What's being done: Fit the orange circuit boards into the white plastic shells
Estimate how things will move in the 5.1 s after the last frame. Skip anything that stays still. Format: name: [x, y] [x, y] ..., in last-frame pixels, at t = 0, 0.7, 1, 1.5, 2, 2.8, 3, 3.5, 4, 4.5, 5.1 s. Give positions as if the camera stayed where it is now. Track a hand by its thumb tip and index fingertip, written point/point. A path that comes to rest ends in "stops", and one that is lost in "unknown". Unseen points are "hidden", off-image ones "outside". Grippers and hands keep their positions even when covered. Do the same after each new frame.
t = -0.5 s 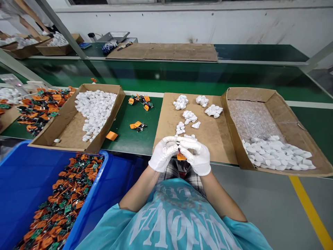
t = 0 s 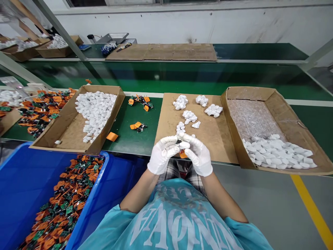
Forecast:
orange circuit board with wires: [183, 153] [184, 156] [186, 159] [172, 146] [167, 135] [176, 135] [176, 134] [162, 142] [163, 140] [168, 137] [166, 158]
white plastic shell: [184, 145] [182, 146] [180, 148] [179, 148] [178, 148] [178, 151] [178, 151] [177, 146] [175, 148] [177, 151] [177, 146]
left hand: [180, 148]/[175, 139] [183, 150]/[180, 138] [184, 149]/[183, 141] [176, 145]/[184, 148] [172, 141]/[179, 149] [175, 141]/[185, 157] [173, 141]/[184, 156] [181, 149]/[181, 149] [181, 147]/[178, 152] [176, 144]/[184, 158] [179, 148]/[182, 134]
right hand: [182, 147]/[180, 139] [181, 146]/[181, 140] [186, 145]/[184, 144] [184, 143]/[179, 136] [178, 148]/[177, 143] [174, 155]/[174, 144] [175, 155]/[173, 143] [181, 149]/[180, 143] [178, 153]/[174, 145] [175, 154]/[171, 147] [181, 150]/[178, 143]

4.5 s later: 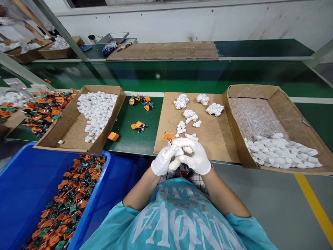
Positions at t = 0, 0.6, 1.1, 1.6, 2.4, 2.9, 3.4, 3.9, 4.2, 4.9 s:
orange circuit board with wires: [168, 137] [166, 157] [166, 153] [168, 138] [167, 135] [170, 135] [172, 136] [166, 137] [161, 155] [168, 137]
white plastic shell: [178, 151] [177, 146] [177, 147] [178, 152] [175, 150] [177, 151] [177, 150] [175, 148] [173, 146] [178, 149]
left hand: [177, 143]/[185, 158] [180, 147]/[182, 133] [180, 146]/[184, 135] [169, 143]/[178, 161] [169, 142]/[170, 161] [172, 140]/[184, 158] [174, 139]/[183, 158] [175, 145]/[179, 161] [178, 148]/[183, 139] [172, 144]/[175, 162]
right hand: [175, 154]/[171, 147] [181, 149]/[179, 142] [183, 150]/[177, 145] [173, 155]/[172, 146] [173, 157]/[169, 145] [173, 156]/[172, 147] [171, 156]/[175, 146] [176, 153]/[176, 140] [181, 151]/[178, 143] [173, 153]/[171, 143]

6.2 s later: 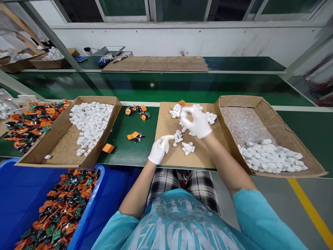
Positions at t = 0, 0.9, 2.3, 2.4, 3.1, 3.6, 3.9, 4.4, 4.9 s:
orange circuit board with wires: [182, 103] [139, 97] stops
orange circuit board with wires: [131, 137] [131, 137] [131, 137] [131, 137] [131, 137] [131, 137] [137, 135] [148, 131] [178, 151]
left hand: [168, 137]/[175, 140] [173, 141]/[175, 142] [175, 142]/[176, 134] [172, 141]/[172, 133] [179, 142]/[176, 141] [190, 135]/[191, 128] [144, 136]/[143, 126] [149, 122]/[150, 121] [178, 143]/[179, 138]
right hand: [184, 117]/[180, 116] [194, 137]/[193, 131] [208, 138]/[207, 131] [206, 140]/[206, 132] [191, 146]/[189, 146] [203, 135]/[200, 131] [201, 136]/[200, 132] [207, 131]/[207, 126] [182, 145]/[178, 141]

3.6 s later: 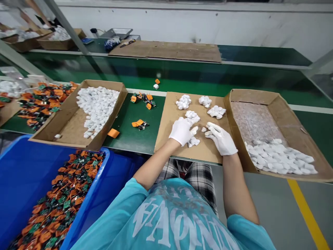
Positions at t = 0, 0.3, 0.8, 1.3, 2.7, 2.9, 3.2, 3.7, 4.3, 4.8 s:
orange circuit board with wires: [136, 124] [141, 123] [153, 119] [183, 141] [182, 150] [181, 152] [181, 153] [175, 153] [170, 136] [175, 133]
left hand: [195, 127]/[196, 120] [148, 125]/[147, 114] [154, 110]/[155, 109] [183, 133]/[184, 129] [181, 140]/[182, 134] [182, 143]/[182, 135] [184, 144]/[182, 134] [185, 139]/[185, 148] [178, 139]/[184, 145] [175, 138]/[177, 156]
right hand: [209, 128]/[206, 124] [206, 128]/[206, 125] [213, 124]/[214, 120] [186, 135]/[182, 131] [187, 144]/[180, 137] [185, 145]/[184, 141] [184, 144]/[183, 140] [183, 149]/[179, 137] [181, 146]/[181, 134] [183, 146]/[180, 144]

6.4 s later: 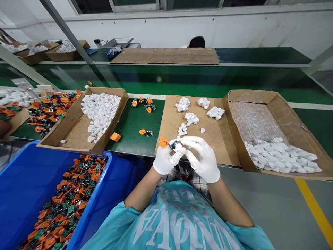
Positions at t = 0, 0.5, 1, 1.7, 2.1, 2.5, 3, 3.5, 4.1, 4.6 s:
orange circuit board with wires: [164, 142] [172, 141] [173, 138] [163, 141] [165, 141] [171, 140] [175, 141] [176, 137] [174, 137] [166, 143]
white plastic shell: [178, 147] [180, 151] [179, 153] [177, 146] [177, 147] [178, 152] [177, 150] [178, 152] [177, 152] [178, 149]
left hand: [184, 148]/[183, 143] [185, 146]/[176, 162] unknown
right hand: [184, 150]/[178, 143] [177, 158]/[175, 144] [176, 158]/[175, 147] [181, 151]/[181, 143] [179, 152]/[176, 142] [174, 156]/[172, 145] [178, 153]/[181, 151] [172, 155]/[178, 148] [174, 155]/[171, 144] [184, 150]/[178, 148]

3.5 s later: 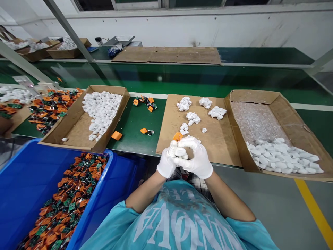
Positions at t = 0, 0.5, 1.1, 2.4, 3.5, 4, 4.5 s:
orange circuit board with wires: [177, 137] [176, 136] [169, 142] [180, 138] [173, 129] [191, 84] [192, 84]
white plastic shell: [180, 151] [179, 151] [180, 149] [182, 152] [178, 141] [192, 86] [191, 88]
right hand: [174, 155]/[179, 147] [175, 154]/[173, 143] [186, 149]/[180, 148] [178, 148]/[183, 148] [178, 145]/[174, 133] [188, 90]/[189, 85] [192, 90]/[194, 88]

